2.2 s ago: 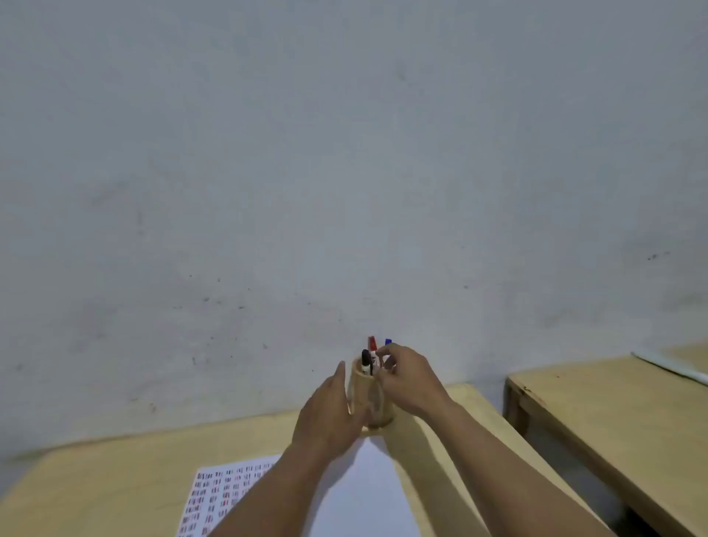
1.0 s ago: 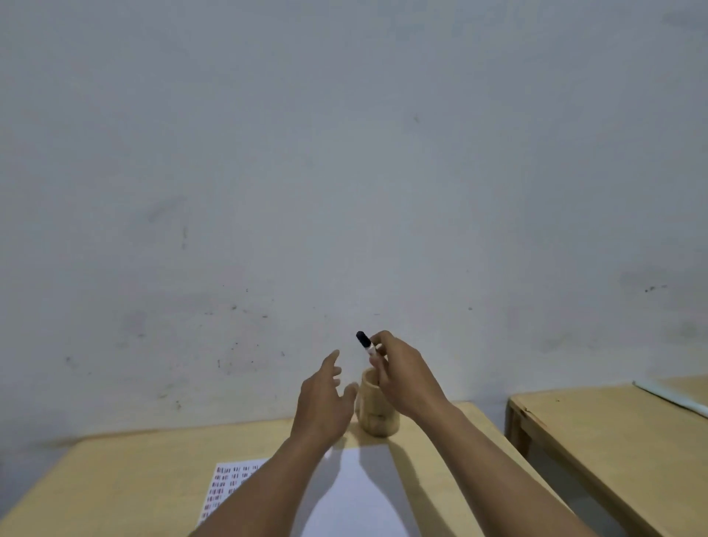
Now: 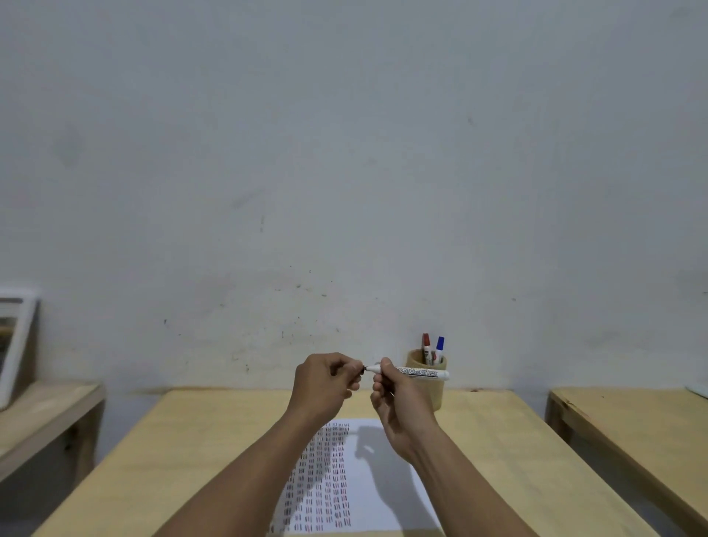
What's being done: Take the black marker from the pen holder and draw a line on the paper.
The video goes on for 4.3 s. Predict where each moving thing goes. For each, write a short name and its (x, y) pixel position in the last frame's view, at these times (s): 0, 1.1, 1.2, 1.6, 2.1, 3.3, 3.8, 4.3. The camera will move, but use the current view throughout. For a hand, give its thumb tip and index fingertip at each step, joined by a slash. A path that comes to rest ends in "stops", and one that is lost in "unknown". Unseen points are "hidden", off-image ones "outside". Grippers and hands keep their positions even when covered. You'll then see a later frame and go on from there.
black marker: (407, 372) (377, 403) (377, 405) (376, 407) (379, 404) (383, 391) (392, 386) (386, 388)
black marker cap: (361, 368) (265, 421) (265, 421) (265, 421) (265, 421) (330, 399) (347, 389) (355, 385)
left hand: (356, 363)/(362, 375) (251, 443)/(252, 422) (254, 445)/(254, 422) (255, 446)/(254, 423) (254, 447)/(248, 429) (327, 391)/(329, 393) (343, 383)/(345, 387) (353, 376)/(355, 379)
right hand: (379, 363)/(374, 370) (354, 415)/(358, 429) (354, 417)/(359, 432) (352, 422)/(360, 438) (354, 416)/(361, 431) (364, 387)/(359, 395) (368, 379)/(364, 389) (370, 378)/(369, 383)

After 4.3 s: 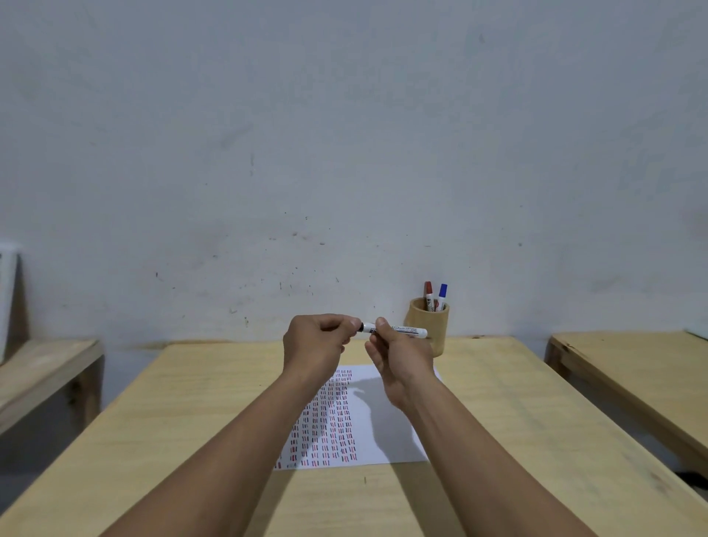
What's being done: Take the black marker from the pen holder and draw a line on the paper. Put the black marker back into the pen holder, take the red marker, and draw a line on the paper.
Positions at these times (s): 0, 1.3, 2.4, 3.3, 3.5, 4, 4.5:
black marker: (391, 330) (427, 294) (418, 299) stops
red marker: (429, 299) (429, 299) (429, 295) (415, 275) (400, 297) (397, 307) (368, 327)
black marker cap: (360, 327) (427, 280) (416, 288) stops
red marker cap: (428, 288) (428, 288) (429, 286) (402, 261) (382, 291) (358, 302) (320, 329)
left hand: (357, 318)/(359, 321) (425, 331)/(421, 320) (433, 332)/(425, 320) (388, 294)/(384, 273) (382, 300)/(381, 282) (350, 299)/(356, 301) (313, 323)/(322, 334)
right hand: (374, 320)/(373, 326) (426, 300)/(425, 308) (427, 296)/(435, 301) (423, 274)/(410, 269) (410, 298)/(393, 297) (377, 294)/(373, 311) (343, 322)/(337, 328)

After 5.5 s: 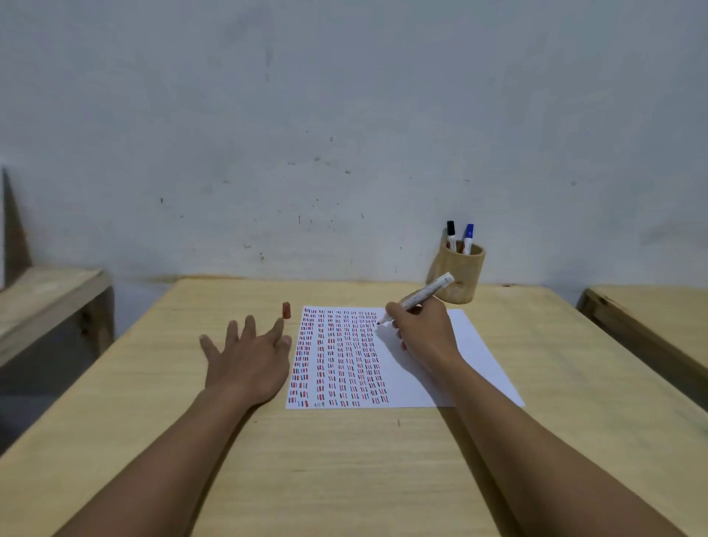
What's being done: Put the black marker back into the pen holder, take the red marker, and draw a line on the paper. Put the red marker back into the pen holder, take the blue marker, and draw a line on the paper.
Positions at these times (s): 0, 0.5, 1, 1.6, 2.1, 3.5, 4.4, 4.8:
red marker: (417, 298) (416, 284) (412, 295) (411, 296) (422, 286) (448, 261) (482, 224) (474, 224)
red marker cap: (287, 310) (287, 310) (287, 310) (287, 310) (287, 310) (396, 260) (484, 191) (482, 200)
left hand: (284, 334)/(280, 315) (284, 335)/(282, 313) (284, 336)/(282, 313) (285, 336)/(281, 313) (280, 314)/(265, 298) (392, 250)/(396, 258) (438, 239)/(432, 239) (467, 259)/(449, 258)
right hand: (390, 308)/(391, 318) (390, 295)/(391, 307) (386, 306)/(393, 324) (385, 311)/(394, 327) (392, 292)/(392, 308) (419, 250)/(413, 261) (480, 213)/(472, 224) (474, 219)/(473, 221)

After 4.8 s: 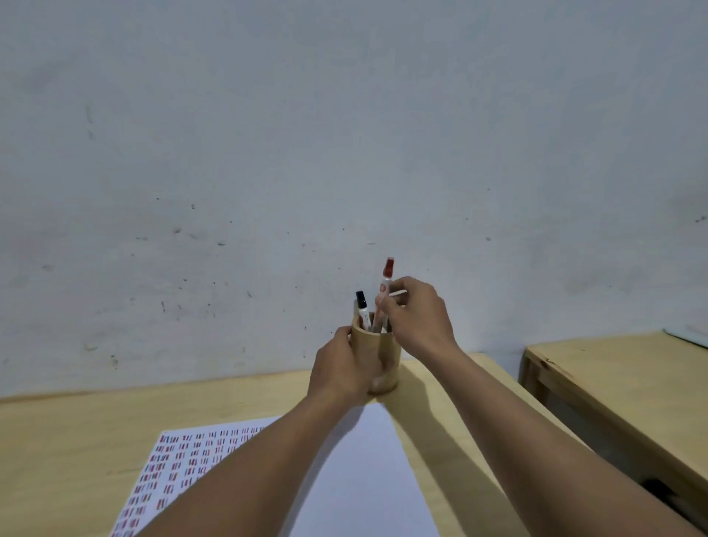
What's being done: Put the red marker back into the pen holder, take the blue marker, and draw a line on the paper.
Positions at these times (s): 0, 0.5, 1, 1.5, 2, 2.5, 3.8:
red marker: (383, 296) (361, 316) stops
blue marker: hidden (382, 313) (395, 301) (366, 300) (309, 345) (304, 382) (303, 411)
red marker cap: (388, 267) (358, 301) stops
blue marker cap: hidden (384, 300) (397, 282) (348, 281) (278, 339) (213, 382) (119, 458)
left hand: (380, 340)/(363, 336) (381, 349)/(367, 338) (387, 360)/(362, 335) (335, 338)/(316, 302) (258, 338)/(270, 334) (192, 372)/(205, 380) (86, 511)/(111, 459)
right hand: (381, 291)/(381, 293) (388, 322)/(390, 316) (393, 298)/(399, 292) (357, 297)/(354, 292) (321, 341)/(319, 308) (259, 372)/(249, 387) (269, 430)/(279, 454)

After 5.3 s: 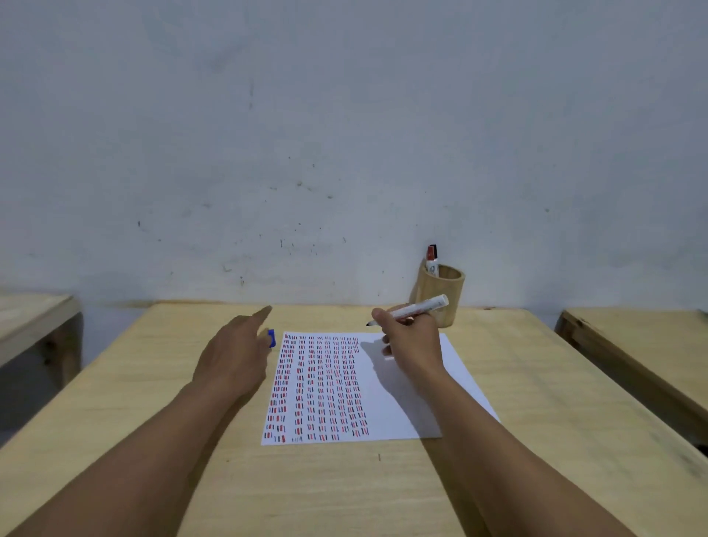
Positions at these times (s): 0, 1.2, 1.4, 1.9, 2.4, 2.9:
blue marker: (409, 310) (425, 308) (423, 306) (432, 272) (471, 234) (458, 238)
blue marker cap: (271, 338) (376, 303) (383, 299) (414, 259) (477, 202) (462, 208)
left hand: (265, 333)/(266, 305) (367, 303)/(375, 303) (376, 296)/(383, 295) (404, 249)/(420, 252) (445, 284)/(412, 259) (444, 297)/(429, 283)
right hand: (379, 310)/(380, 321) (398, 295)/(394, 306) (398, 293)/(395, 303) (426, 276)/(424, 280) (474, 223)/(472, 220) (462, 232)/(462, 226)

